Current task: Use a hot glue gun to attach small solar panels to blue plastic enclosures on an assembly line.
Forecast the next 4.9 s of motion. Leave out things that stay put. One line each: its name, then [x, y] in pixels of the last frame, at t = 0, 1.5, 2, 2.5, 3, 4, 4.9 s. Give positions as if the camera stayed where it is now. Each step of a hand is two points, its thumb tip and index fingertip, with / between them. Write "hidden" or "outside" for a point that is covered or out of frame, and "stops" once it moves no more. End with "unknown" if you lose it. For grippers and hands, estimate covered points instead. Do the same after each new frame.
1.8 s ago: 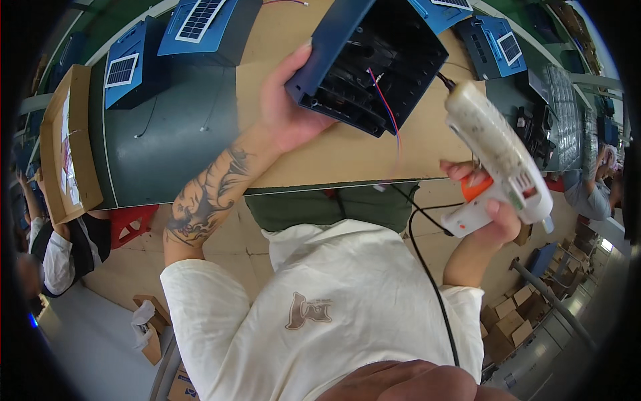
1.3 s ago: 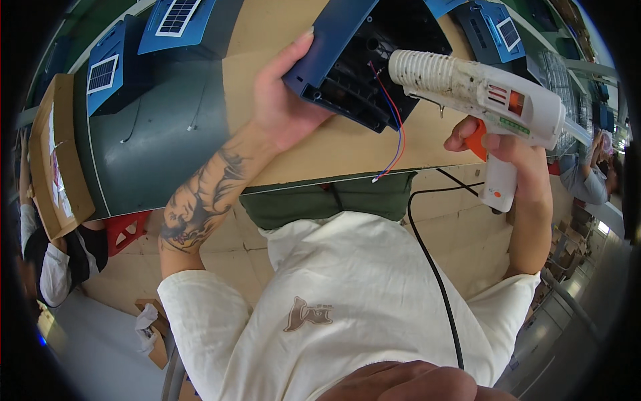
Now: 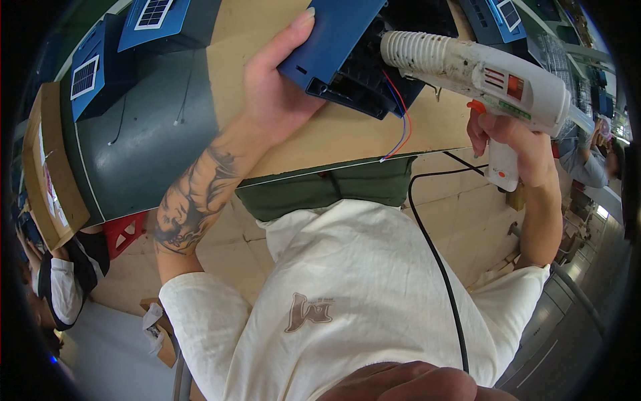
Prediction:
white hot glue gun with orange trigger: [486, 80] [491, 114] [479, 103] [473, 109] [474, 94] [483, 94] [485, 94]
blue plastic enclosure: [361, 50] outside hidden outside outside hidden hidden
blue plastic enclosure: hidden hidden hidden hidden outside [340, 104] [340, 104]
small white-framed solar panel: hidden hidden hidden hidden outside [298, 91] [328, 83]
left hand: [295, 19]/[340, 13] [193, 8]/outside unknown
right hand: [491, 121]/[483, 124] [492, 148]/[478, 134] [482, 140]/[467, 129] [480, 142]/[464, 136] [482, 131]/[461, 123] [483, 125]/[474, 103] [485, 122]/[475, 101]

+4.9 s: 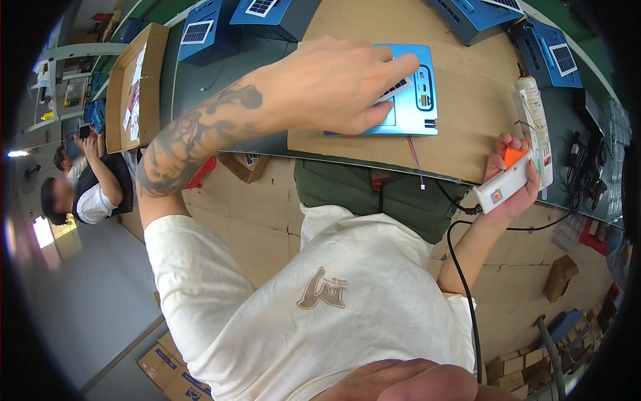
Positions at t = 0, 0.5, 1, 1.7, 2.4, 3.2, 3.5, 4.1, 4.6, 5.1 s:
white hot glue gun with orange trigger: [534, 138] [532, 135] [468, 97] [453, 88] [459, 83] [484, 87] [486, 82] [523, 110] [532, 95] [589, 157]
small white-framed solar panel: [391, 90] [356, 81] [346, 82] [348, 99] [349, 99] [355, 101] [357, 105] [360, 107] [360, 100] [362, 93]
left hand: [379, 100]/[395, 73] [356, 87]/[385, 63] [352, 72]/[364, 38] [343, 83]/[363, 36] [326, 77]/[346, 28] [356, 56]/[363, 29] [359, 59]/[366, 33] [359, 59]/[365, 34] [364, 56]/[369, 32] [367, 60]/[371, 34]
right hand: [530, 166]/[524, 145] [530, 181]/[514, 158] [488, 125]/[460, 128] [468, 115]/[455, 128] [468, 102]/[458, 116] [470, 107]/[463, 120] [468, 104]/[463, 118] [493, 107]/[483, 118] [537, 132]/[518, 132] [596, 170]/[571, 151]

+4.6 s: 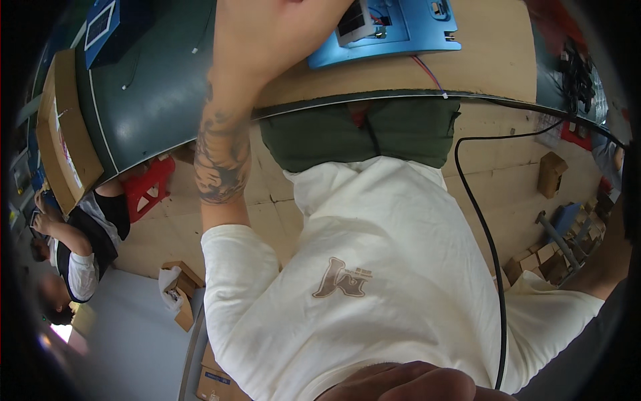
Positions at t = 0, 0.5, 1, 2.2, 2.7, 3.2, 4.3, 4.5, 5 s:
white hot glue gun with orange trigger: [566, 20] hidden [549, 89] [546, 103] [592, 122] hidden [550, 57] [555, 60] [546, 67]
blue plastic enclosure: [386, 25] [386, 25] [386, 25] outside [460, 9] [469, 34] [456, 11] [456, 18] [459, 22]
small white-framed solar panel: [355, 20] [355, 10] [383, 3] outside hidden hidden hidden hidden hidden
left hand: outside outside outside [412, 43]/outside outside outside/[441, 1] outside outside outside

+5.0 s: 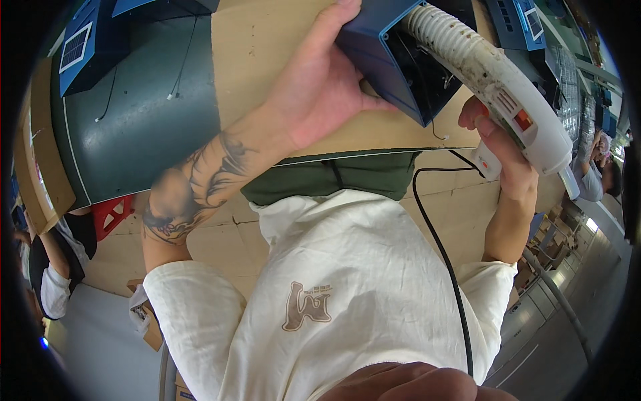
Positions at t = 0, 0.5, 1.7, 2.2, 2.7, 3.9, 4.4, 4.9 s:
white hot glue gun with orange trigger: [499, 90] [499, 90] [515, 92] [506, 69] [504, 110] [504, 106] [504, 103] [507, 92]
blue plastic enclosure: [406, 50] [406, 50] [407, 55] [392, 56] outside hidden hidden hidden
left hand: outside/[404, 12] outside/[404, 13] outside/[403, 15] outside/[388, 12] outside unknown
right hand: [484, 127]/[479, 103] [481, 127]/[479, 106] [503, 128]/[497, 99] [484, 106]/[481, 101] [503, 147]/[484, 134] [500, 146]/[491, 131] [497, 140]/[486, 121] [503, 123]/[495, 98]

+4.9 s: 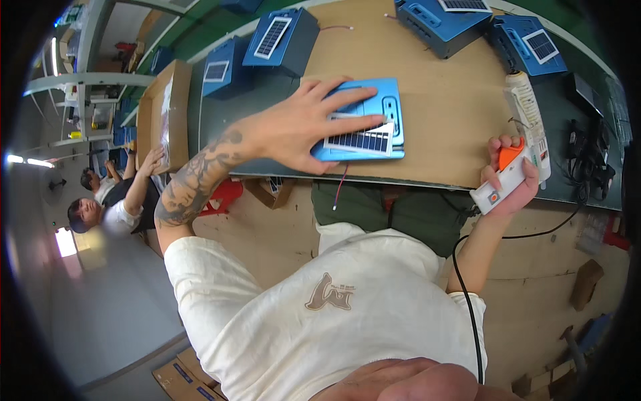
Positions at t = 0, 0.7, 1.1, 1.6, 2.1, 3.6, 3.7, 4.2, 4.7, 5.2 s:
white hot glue gun with orange trigger: [528, 132] [526, 135] [527, 135] [526, 136] [530, 135] [445, 101] [443, 100] [439, 87] [443, 81] [482, 86]
blue plastic enclosure: [359, 120] [355, 101] stops
small white-framed solar panel: [359, 135] [358, 112] [358, 111] [358, 102] [346, 104] [357, 144] stops
left hand: [328, 157]/[380, 112] [340, 127]/[362, 111] [344, 129]/[366, 111] [346, 121]/[372, 103] [331, 124]/[348, 102] [329, 170]/[336, 166] [329, 170]/[335, 167] [330, 174]/[336, 169] [333, 167]/[335, 165] [331, 168]/[332, 165]
right hand: [528, 166]/[516, 141] [529, 166]/[520, 142] [529, 166]/[520, 142] [528, 167]/[519, 143] [529, 166]/[513, 138] [464, 119]/[450, 125] [463, 119]/[449, 119] [459, 105]/[449, 111] [461, 101]/[465, 109] [511, 113]/[494, 108]

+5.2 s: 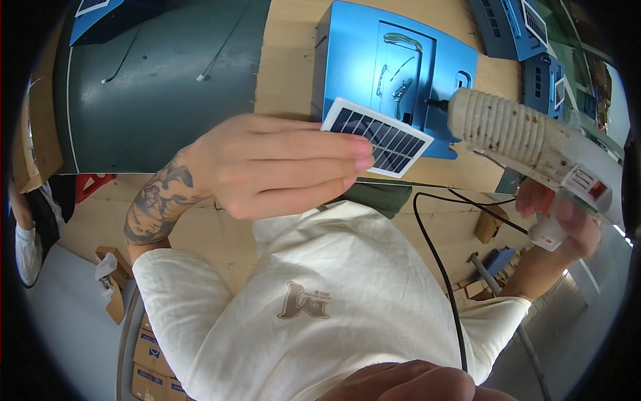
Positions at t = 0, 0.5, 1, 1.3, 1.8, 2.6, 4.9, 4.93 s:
white hot glue gun with orange trigger: [549, 155] [544, 153] [554, 125] [562, 128] [522, 130] [488, 167] [541, 189] [543, 186]
blue plastic enclosure: [396, 78] [396, 78] [396, 78] [396, 78] [396, 78] [396, 78] [463, 85] [461, 85]
small white-framed solar panel: [378, 137] [379, 138] [382, 139] [377, 134] [366, 103] [383, 68] hidden hidden
left hand: [326, 171]/[335, 173] [328, 172]/[339, 172] [329, 178]/[344, 171] [326, 169]/[342, 167] [318, 103]/[356, 67] [372, 64]/[416, 66] [429, 51]/[436, 60] [426, 53]/[431, 60]
right hand: [566, 213]/[548, 181] [558, 211]/[547, 184] [570, 196]/[558, 162] [568, 201]/[543, 147] [533, 177]/[497, 167] [489, 201]/[467, 196] [522, 220]/[536, 166] [523, 219]/[536, 164]

